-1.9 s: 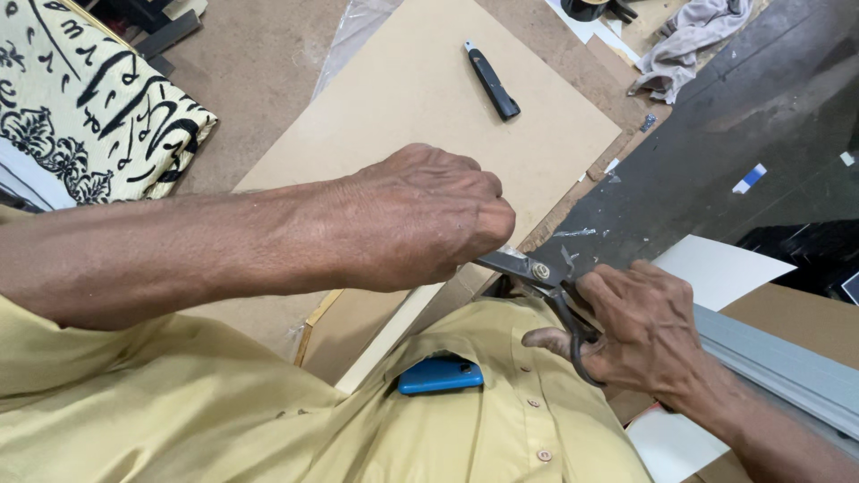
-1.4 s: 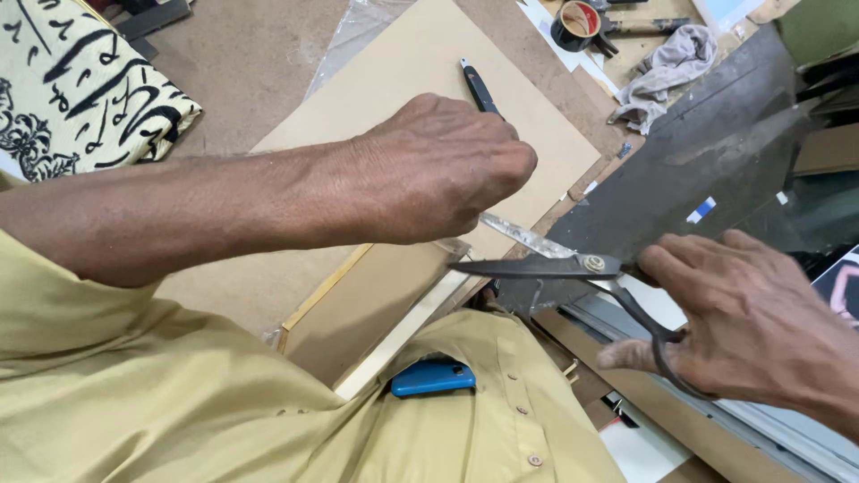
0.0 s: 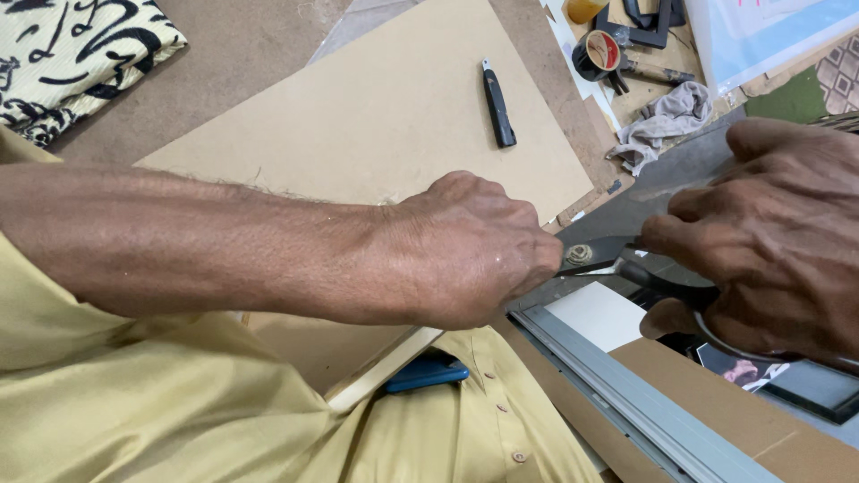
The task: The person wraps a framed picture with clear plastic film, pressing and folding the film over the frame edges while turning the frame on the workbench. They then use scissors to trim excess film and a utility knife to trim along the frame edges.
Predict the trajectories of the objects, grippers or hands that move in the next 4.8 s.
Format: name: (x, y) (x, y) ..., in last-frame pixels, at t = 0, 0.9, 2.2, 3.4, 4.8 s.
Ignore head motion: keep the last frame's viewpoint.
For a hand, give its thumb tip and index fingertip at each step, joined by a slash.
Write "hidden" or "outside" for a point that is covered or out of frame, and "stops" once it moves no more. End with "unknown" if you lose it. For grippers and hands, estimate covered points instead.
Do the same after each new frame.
film-wrapped wooden picture frame: (336, 349) (328, 279) (421, 311) (439, 301) (415, 334)
large metal scissors: (582, 256) (732, 99) (633, 295) (575, 237) (655, 211)
left hand: (498, 277)/(510, 281) (460, 243)/(460, 232) (371, 295)/(359, 254) (552, 187)/(541, 197) (556, 222)/(541, 217)
right hand: (660, 346)/(689, 259) (696, 191)/(733, 175) (613, 340)/(622, 339) (566, 298)/(614, 285) (712, 297)/(744, 205)

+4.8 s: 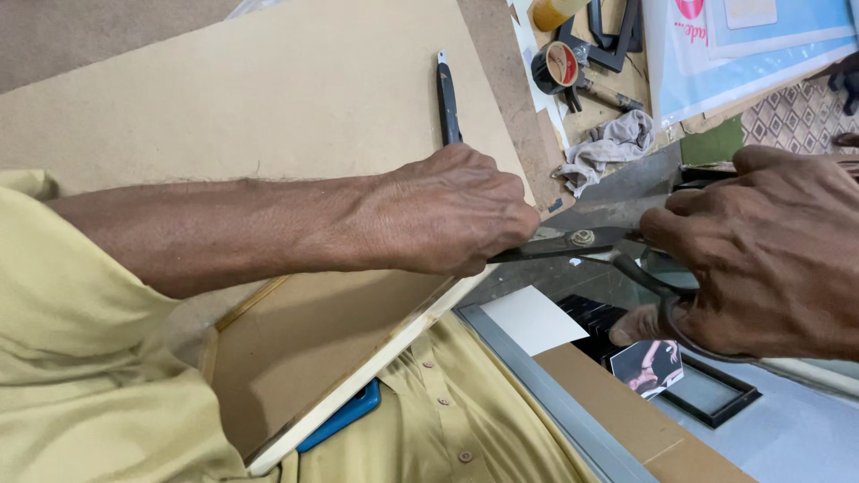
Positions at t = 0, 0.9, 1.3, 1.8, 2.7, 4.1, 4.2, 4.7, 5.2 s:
film-wrapped wooden picture frame: (329, 346) (275, 403) (317, 257) (272, 171) (332, 413) (315, 340) (314, 337) (329, 350) (327, 354)
large metal scissors: (585, 241) (687, 135) (640, 212) (591, 247) (557, 353) (475, 344) (475, 343) (541, 369) (585, 357)
left hand: (490, 241)/(475, 235) (516, 261)/(496, 217) (301, 236)/(325, 169) (175, 192)/(188, 92) (463, 387)/(496, 250) (488, 314)/(476, 310) (488, 316)/(474, 311) (533, 337)/(525, 336) (545, 341)/(544, 342)
right hand: (626, 337)/(666, 246) (679, 222)/(740, 183) (628, 269)/(669, 287) (569, 283)/(588, 308) (524, 404)/(552, 387) (437, 399)/(486, 388) (440, 390)/(487, 384) (514, 453)/(569, 399) (613, 447)/(654, 374)

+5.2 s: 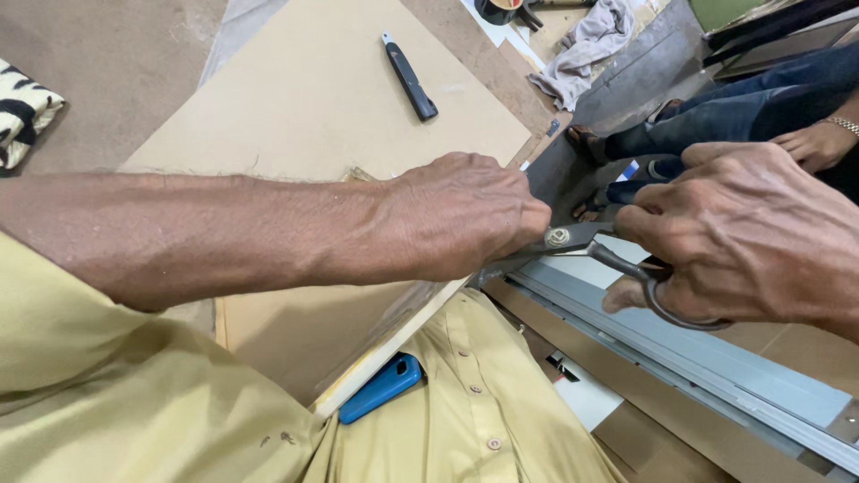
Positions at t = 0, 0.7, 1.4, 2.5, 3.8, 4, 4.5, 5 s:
film-wrapped wooden picture frame: (329, 315) (366, 253) (109, 272) (336, 348) (347, 379) (353, 375) (328, 387) (324, 403)
large metal scissors: (561, 239) (594, 191) (567, 157) (530, 238) (473, 249) (524, 220) (568, 201) (542, 203)
left hand: (509, 236)/(509, 238) (394, 289)/(427, 213) outside (379, 332)/(325, 261) (424, 216)/(405, 231) (394, 133)/(428, 126) (415, 248)/(400, 249) (436, 256)/(434, 252)
right hand: (608, 309)/(637, 230) (579, 240)/(616, 250) (565, 210)/(586, 222) (525, 291)/(552, 289) (491, 302)/(527, 266) (548, 299)/(576, 234) (629, 290)/(678, 190) (628, 281)/(634, 168)

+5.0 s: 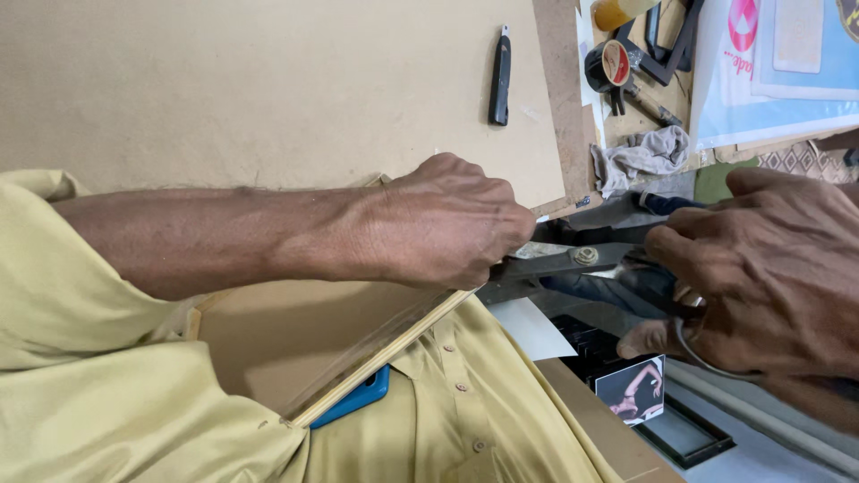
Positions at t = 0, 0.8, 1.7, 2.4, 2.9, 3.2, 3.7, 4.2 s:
film-wrapped wooden picture frame: (322, 322) (321, 339) (266, 130) (276, 101) (261, 96) (266, 90) stops
large metal scissors: (585, 258) (594, 132) (559, 125) (553, 107) stops
black utility knife: (501, 78) (501, 78) (501, 78) (501, 78) (474, 26) (399, 5) outside outside
left hand: (480, 248)/(481, 243) (474, 169)/(533, 90) (158, 206)/(140, 166) (193, 160)/(216, 137) outside/(317, 24) outside outside outside
right hand: (637, 361)/(677, 273) (601, 192)/(647, 194) (502, 100)/(515, 90) (470, 106)/(505, 91) (473, 45)/(480, 24) (411, 36)/outside (375, 14)/outside outside

